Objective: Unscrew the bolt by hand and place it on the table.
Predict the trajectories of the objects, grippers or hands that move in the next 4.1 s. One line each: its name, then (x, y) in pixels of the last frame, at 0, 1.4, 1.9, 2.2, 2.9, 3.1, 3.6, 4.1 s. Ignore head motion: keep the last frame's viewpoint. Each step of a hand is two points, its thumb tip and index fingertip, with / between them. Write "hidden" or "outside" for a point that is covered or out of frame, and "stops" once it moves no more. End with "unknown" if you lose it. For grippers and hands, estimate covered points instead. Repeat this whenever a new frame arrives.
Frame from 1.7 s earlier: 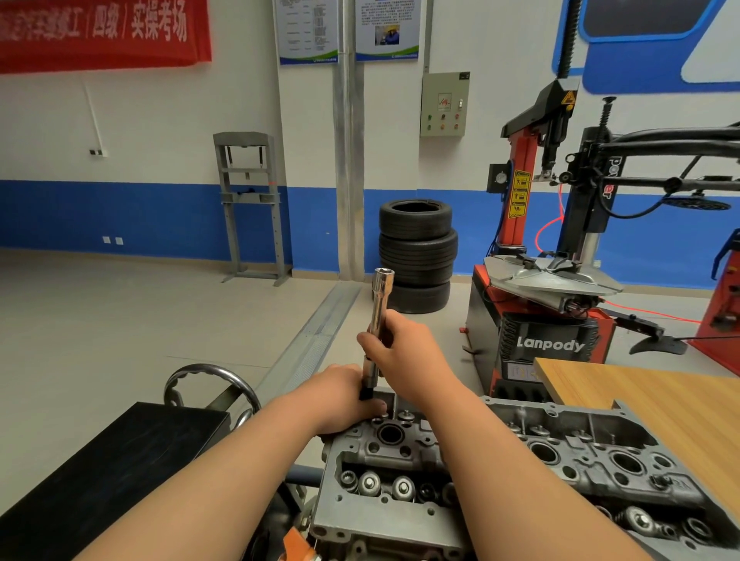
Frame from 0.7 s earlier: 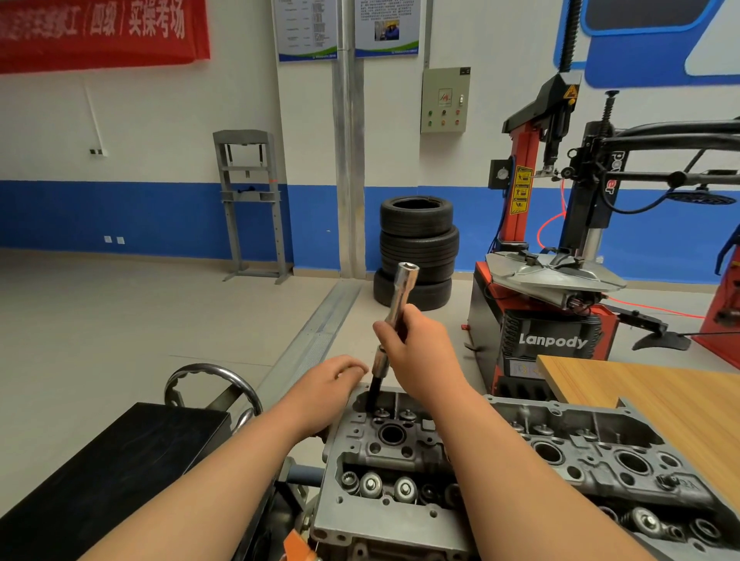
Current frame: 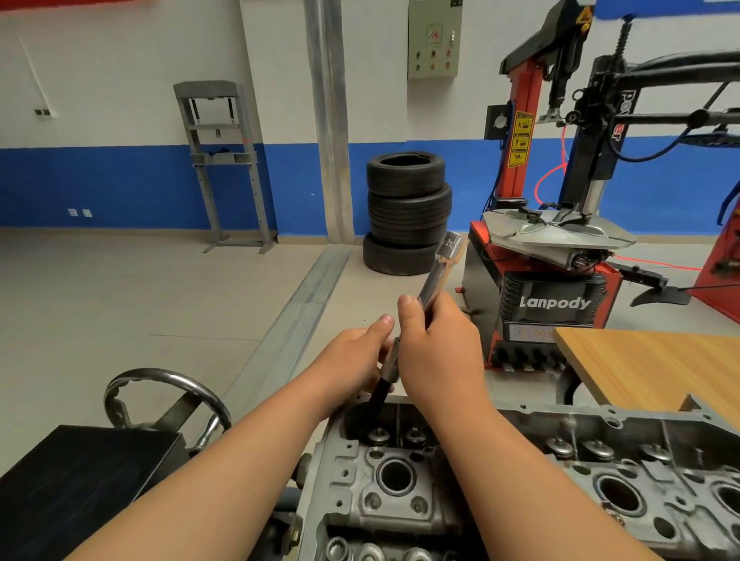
chrome socket extension with black bit: (410, 327) (408, 322) (380, 304) (356, 422) (330, 429) (334, 431) (325, 440) (317, 436)
left hand: (388, 312)/(403, 362) (367, 318)/(384, 367) (339, 325)/(378, 362) (340, 429)/(370, 454) (343, 461)/(345, 464) (349, 459)/(338, 466) (370, 471)/(375, 428) (371, 436)/(373, 438)
right hand: (406, 290)/(411, 320) (396, 310)/(394, 329) (352, 261)/(367, 306) (320, 382)/(335, 417) (292, 404)/(312, 417) (274, 337)/(273, 345) (242, 320)/(303, 378) (239, 273)/(286, 331)

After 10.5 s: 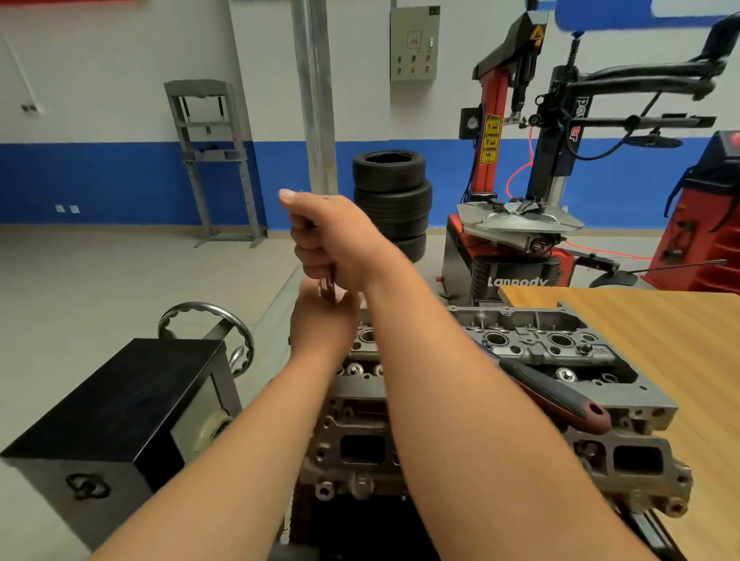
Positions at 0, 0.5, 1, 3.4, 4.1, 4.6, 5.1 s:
right hand: (283, 199)/(312, 226) (290, 198)/(300, 221) (287, 196)/(307, 222) (283, 188)/(308, 224) (290, 190)/(309, 217) (281, 189)/(300, 219) (291, 192)/(304, 210)

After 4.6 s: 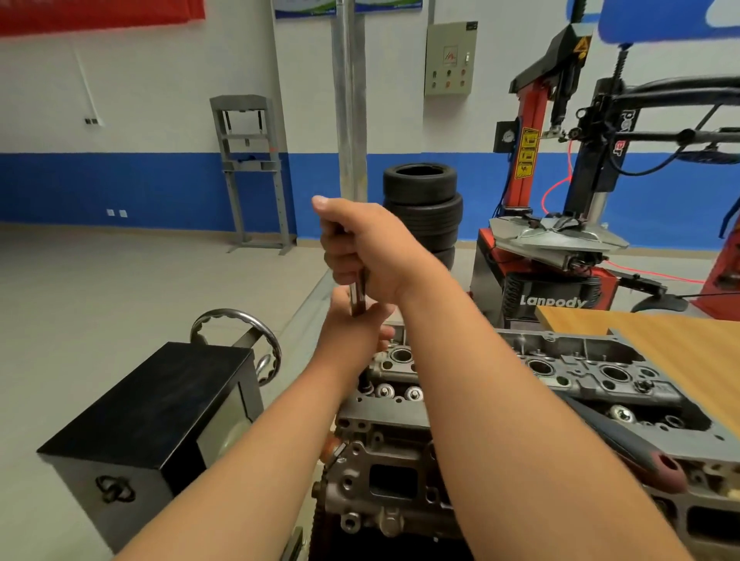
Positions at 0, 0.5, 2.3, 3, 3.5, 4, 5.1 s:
right hand: (321, 201)/(339, 232) (331, 204)/(343, 223) (327, 201)/(343, 231) (344, 255)/(358, 280) (321, 205)/(348, 228) (329, 195)/(342, 226) (334, 207)/(356, 196)

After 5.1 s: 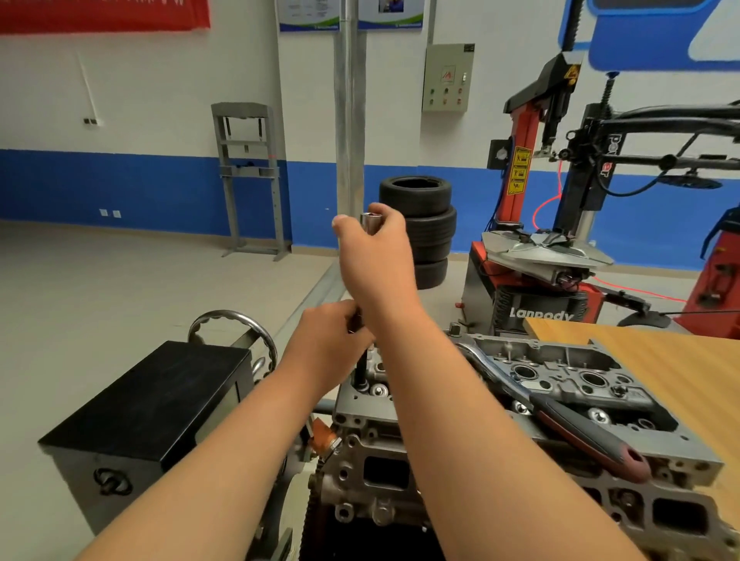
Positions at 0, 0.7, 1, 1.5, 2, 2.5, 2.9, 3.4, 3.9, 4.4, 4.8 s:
left hand: (352, 325)/(353, 337) (373, 313)/(371, 306) (376, 320)/(373, 323) (384, 314)/(382, 314) (378, 319)/(379, 314) (388, 319)/(376, 317) (380, 327)/(369, 328) (373, 328)/(378, 323) (372, 328)/(374, 323) (374, 331)/(378, 317) (378, 336)/(376, 334)
right hand: (339, 216)/(359, 207) (325, 209)/(335, 233) (337, 223)/(353, 233) (362, 247)/(363, 258) (353, 284)/(347, 297) (342, 293)/(364, 303) (352, 286)/(349, 298) (348, 287)/(343, 285) (351, 284)/(349, 293) (342, 296)/(352, 291) (352, 292)/(353, 288)

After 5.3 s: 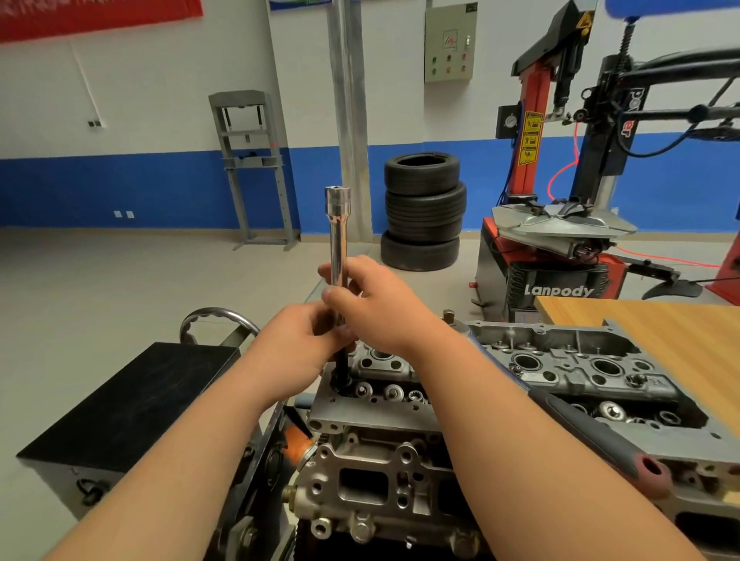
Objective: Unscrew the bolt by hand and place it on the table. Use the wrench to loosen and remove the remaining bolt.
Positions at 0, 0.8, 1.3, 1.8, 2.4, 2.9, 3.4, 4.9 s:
chrome socket extension with black bit: (339, 281) (328, 283) (344, 277) (389, 260) (383, 264) (427, 223) (578, 289) (560, 377)
long dark cylinder head bolt: (342, 383) (340, 384) (341, 380) hidden hidden (343, 370) (507, 296) hidden
left hand: (354, 327)/(359, 324) (358, 337)/(355, 306) (327, 345)/(341, 335) (345, 364)/(346, 349) (345, 363)/(348, 348) (356, 317)/(350, 315) (475, 277)/(479, 261) (490, 347)/(499, 354)
right hand: (321, 289)/(318, 282) (315, 290)/(330, 272) (310, 296)/(330, 306) (356, 264)/(373, 286) (351, 271)/(371, 294) (391, 215)/(394, 241) (525, 297)/(557, 327) (507, 396)/(539, 389)

